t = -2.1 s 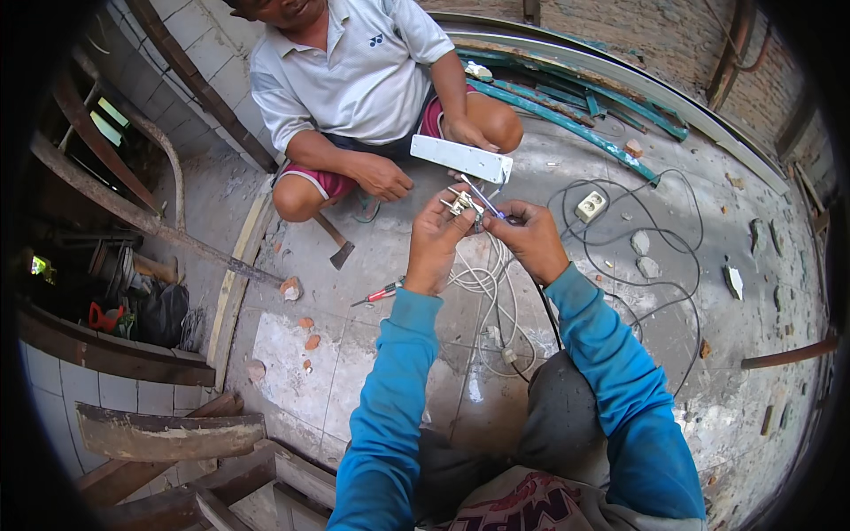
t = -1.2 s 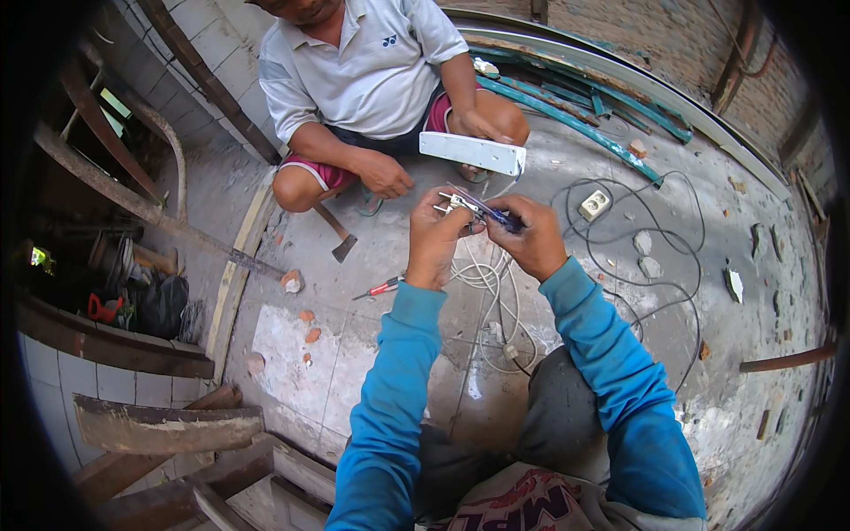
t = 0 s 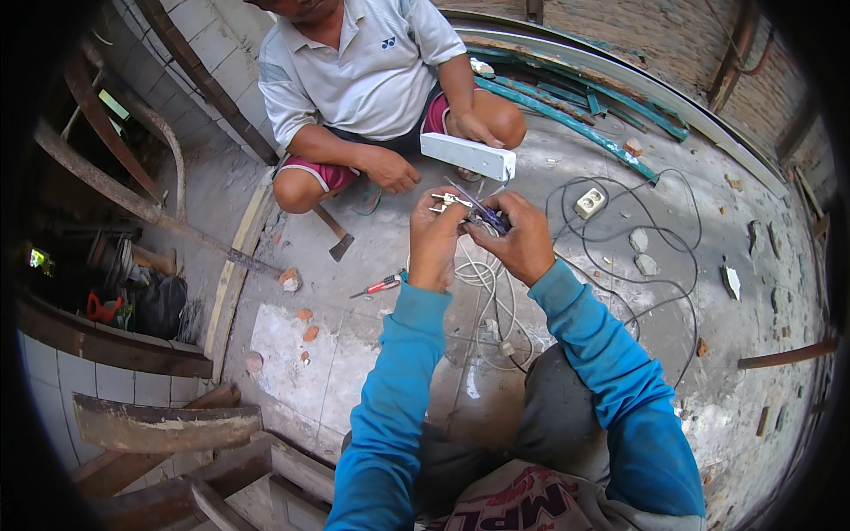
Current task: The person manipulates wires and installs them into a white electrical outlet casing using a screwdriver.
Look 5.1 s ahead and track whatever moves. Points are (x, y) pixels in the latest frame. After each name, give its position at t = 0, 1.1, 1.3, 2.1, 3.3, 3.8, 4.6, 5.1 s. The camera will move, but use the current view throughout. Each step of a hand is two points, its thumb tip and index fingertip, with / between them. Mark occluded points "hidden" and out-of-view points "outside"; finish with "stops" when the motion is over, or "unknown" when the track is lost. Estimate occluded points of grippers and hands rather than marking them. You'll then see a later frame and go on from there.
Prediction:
two-pin plug insert: (448, 202) (458, 210) (456, 257) (425, 348) (430, 347) (438, 334) (456, 320) (455, 323)
blue-handled screwdriver: (483, 211) (479, 212) (476, 254) (475, 254) (471, 226) (476, 269) (489, 291) (483, 297)
black electrical cable: hidden (533, 299) (524, 309) (483, 338) (481, 337) (490, 326) (512, 354) (514, 354)
left hand: (463, 202)/(453, 190) (477, 237)/(460, 194) (467, 276)/(453, 240) (438, 352)/(421, 336) (444, 351)/(427, 339) (450, 339)/(431, 325) (470, 326)/(448, 307) (471, 328)/(450, 309)
right hand: (472, 230)/(485, 211) (477, 228)/(472, 224) (475, 265)/(470, 267) (474, 264)/(479, 265) (458, 230)/(457, 232) (464, 294)/(466, 291) (475, 315)/(476, 314) (468, 320)/(475, 316)

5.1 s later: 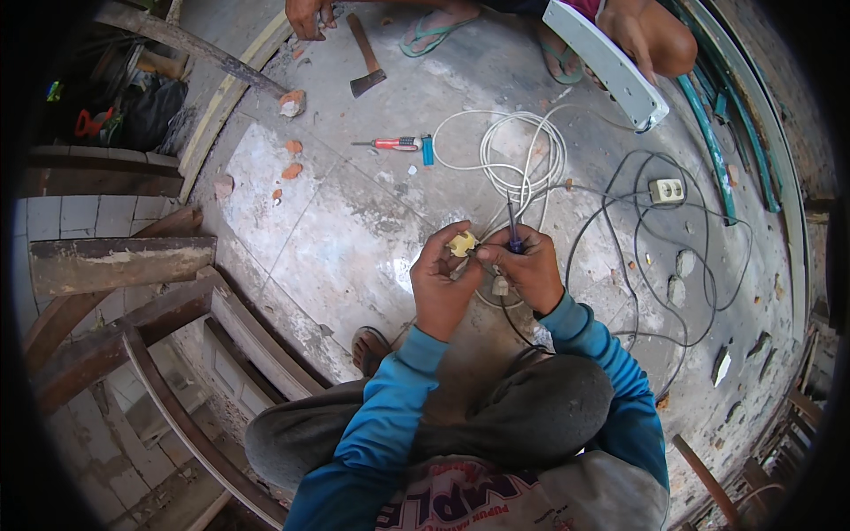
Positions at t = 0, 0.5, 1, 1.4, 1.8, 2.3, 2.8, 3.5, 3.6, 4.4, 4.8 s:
two-pin plug insert: (462, 244) (458, 241) (456, 245) (460, 250) (473, 248) (435, 239) (430, 235) (437, 240) stops
blue-handled screwdriver: (513, 231) (509, 237) (494, 244) (491, 246) (500, 240) (505, 251) (504, 260) stops
black electrical cable: (511, 323) (511, 324) (510, 324) (513, 327) (515, 329) (481, 248) (478, 246) (478, 251) (480, 252) stops
left hand: (478, 260)/(464, 223) (476, 254)/(458, 220) (469, 253)/(449, 223) (472, 257)/(455, 228) (480, 260)/(463, 227) (455, 245)/(430, 219) (450, 241)/(426, 216) (451, 247)/(432, 222) (451, 247)/(433, 222) (454, 250)/(436, 224) (453, 251)/(440, 225)
right hand: (481, 250)/(490, 247) (485, 252)/(486, 251) (483, 252)/(485, 241) (480, 253)/(484, 246) (487, 245)/(499, 246) (508, 266)/(512, 251) (511, 273)/(511, 257) (506, 276)/(509, 260) (506, 278)/(515, 268) (503, 275)/(514, 266) (501, 269)/(508, 262)

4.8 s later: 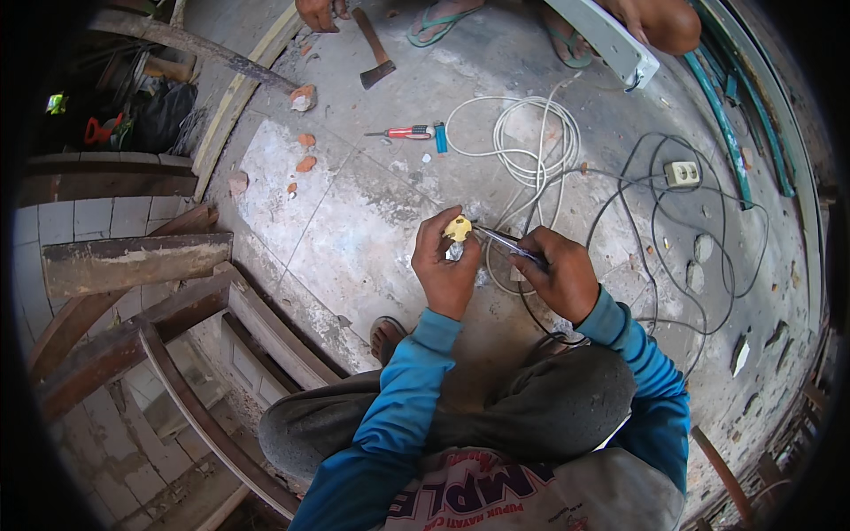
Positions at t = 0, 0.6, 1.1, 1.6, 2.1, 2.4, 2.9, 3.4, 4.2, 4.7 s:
two-pin plug insert: (458, 228) (463, 230) (461, 231) (461, 232) (467, 236) (465, 235) (466, 236) (477, 244) (474, 224) (478, 224)
blue-handled screwdriver: (517, 247) (511, 247) (515, 261) (510, 256) (529, 272) (512, 258) (527, 272) (536, 283) (532, 252) (528, 251)
left hand: (469, 235)/(455, 209) (472, 238)/(460, 210) (473, 239)/(461, 212) (472, 241)/(463, 213) (476, 248)/(468, 219) (472, 241)/(462, 216) (481, 245)/(469, 220) (488, 252)/(480, 226) (478, 239)/(467, 212) (484, 242)/(472, 207)
right hand: (518, 252)/(525, 245) (514, 262)/(515, 264) (505, 258)/(505, 257) (508, 259)/(503, 256) (520, 252)/(509, 255) (506, 260)/(506, 255) (515, 249)/(510, 261) (520, 256)/(511, 265) (533, 259)/(532, 242) (535, 261)/(536, 249)

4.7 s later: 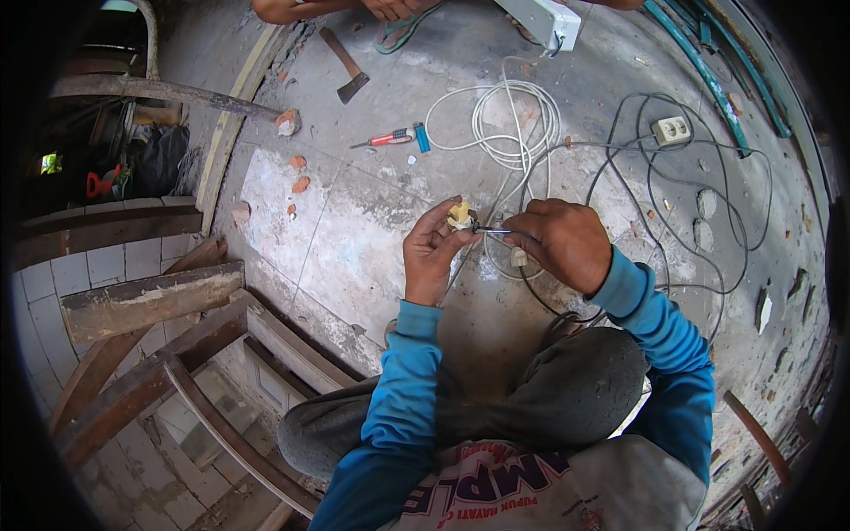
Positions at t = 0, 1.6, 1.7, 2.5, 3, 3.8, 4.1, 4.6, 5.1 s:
two-pin plug insert: (461, 215) (487, 230) (486, 229) (493, 235) (501, 242) (430, 207) (437, 205) (418, 208) (431, 242)
blue-handled screwdriver: (510, 232) (526, 248) (527, 249) (534, 260) (539, 262) (600, 300) (606, 292) (605, 270) (579, 300)
black electrical cable: (495, 228) (533, 292) (533, 292) (535, 296) (538, 299) (528, 238) (535, 218) (539, 180) (519, 226)
left hand: (468, 232)/(453, 199) (484, 242)/(483, 226) (484, 242)/(483, 225) (494, 248)/(489, 224) (500, 256)/(498, 232) (428, 210)/(431, 208) (428, 201)/(434, 200) (414, 210)/(423, 207) (513, 262)/(507, 263)
right hand: (519, 241)/(518, 229) (524, 256)/(524, 240) (523, 257)/(522, 239) (521, 264)/(525, 270) (521, 270)/(530, 278) (586, 318)/(583, 303) (589, 296)/(593, 305) (592, 272)/(598, 283) (555, 315)/(559, 312)

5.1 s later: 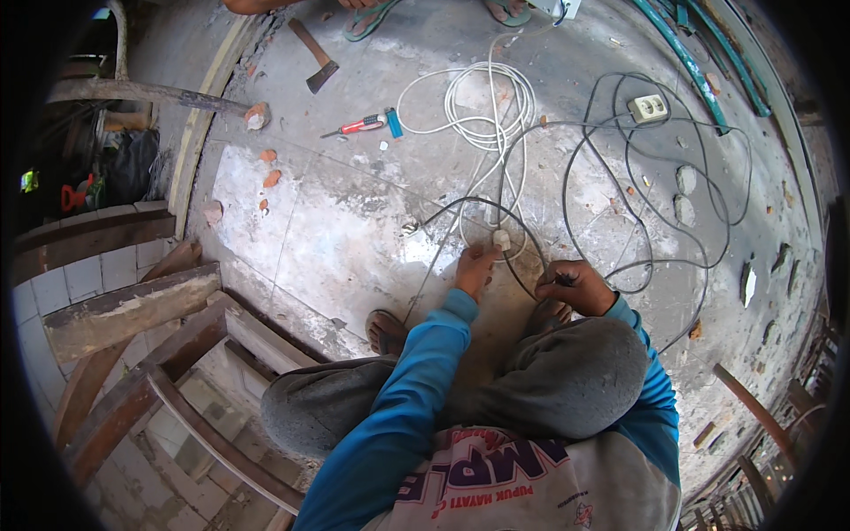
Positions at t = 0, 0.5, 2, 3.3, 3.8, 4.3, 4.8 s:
two-pin plug insert: (409, 228) (409, 228) (346, 165) (440, 153) (427, 145) (436, 148) (440, 158)
white plug casing: (501, 239) (521, 270) (328, 177) (409, 166) (416, 164) (426, 168) (427, 170)
black electrical cable: (498, 206) (466, 230) (449, 232) (464, 258) (474, 263) (475, 266) (481, 260)
left hand: (492, 244)/(486, 246) (527, 252)/(527, 248) (350, 156)/(361, 165) (393, 173)/(408, 130) (406, 167)/(389, 135) (416, 170)/(400, 138) (424, 177)/(408, 145)
right hand: (540, 295)/(544, 292) (541, 257)/(531, 235) (633, 298)/(640, 292) (438, 193)/(441, 142) (438, 193)/(451, 149) (442, 192)/(456, 147) (446, 194)/(452, 150)

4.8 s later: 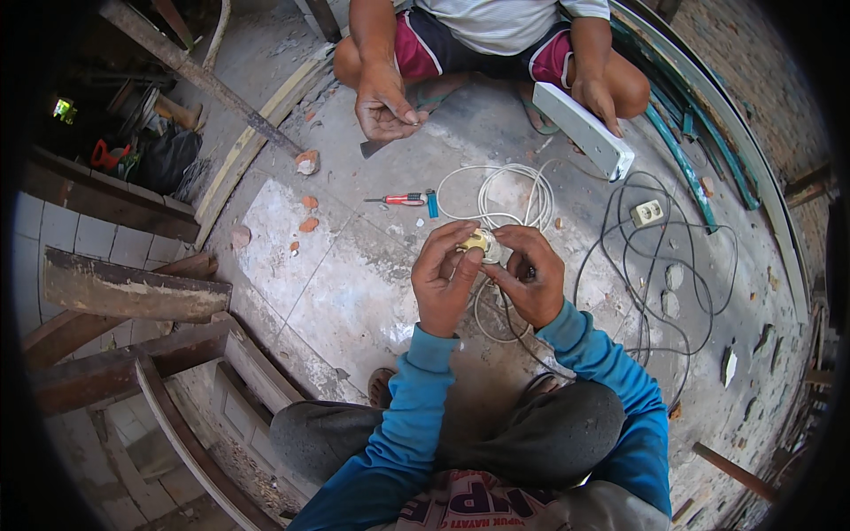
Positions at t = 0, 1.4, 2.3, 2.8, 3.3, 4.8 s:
two-pin plug insert: (475, 243) (470, 240) (457, 229) (438, 232) (439, 233) (455, 230)
white plug casing: (491, 248) (484, 246) (469, 240) (449, 242) (452, 243) (468, 241)
black electrical cable: (510, 323) (518, 330) (491, 307) (475, 302) (474, 306) (483, 312)
small metal screw: hidden hidden hidden (434, 139) (471, 144) (475, 231)
left hand: (478, 255)/(469, 227) (454, 238)/(458, 226) (443, 234)/(458, 214) (423, 236)/(439, 217) (425, 238)/(442, 217) (449, 238)/(450, 214)
right hand: (486, 271)/(500, 238) (475, 269)/(488, 235) (482, 229)/(484, 215) (441, 155)/(445, 144) (470, 153)/(478, 148) (476, 234)/(481, 232)

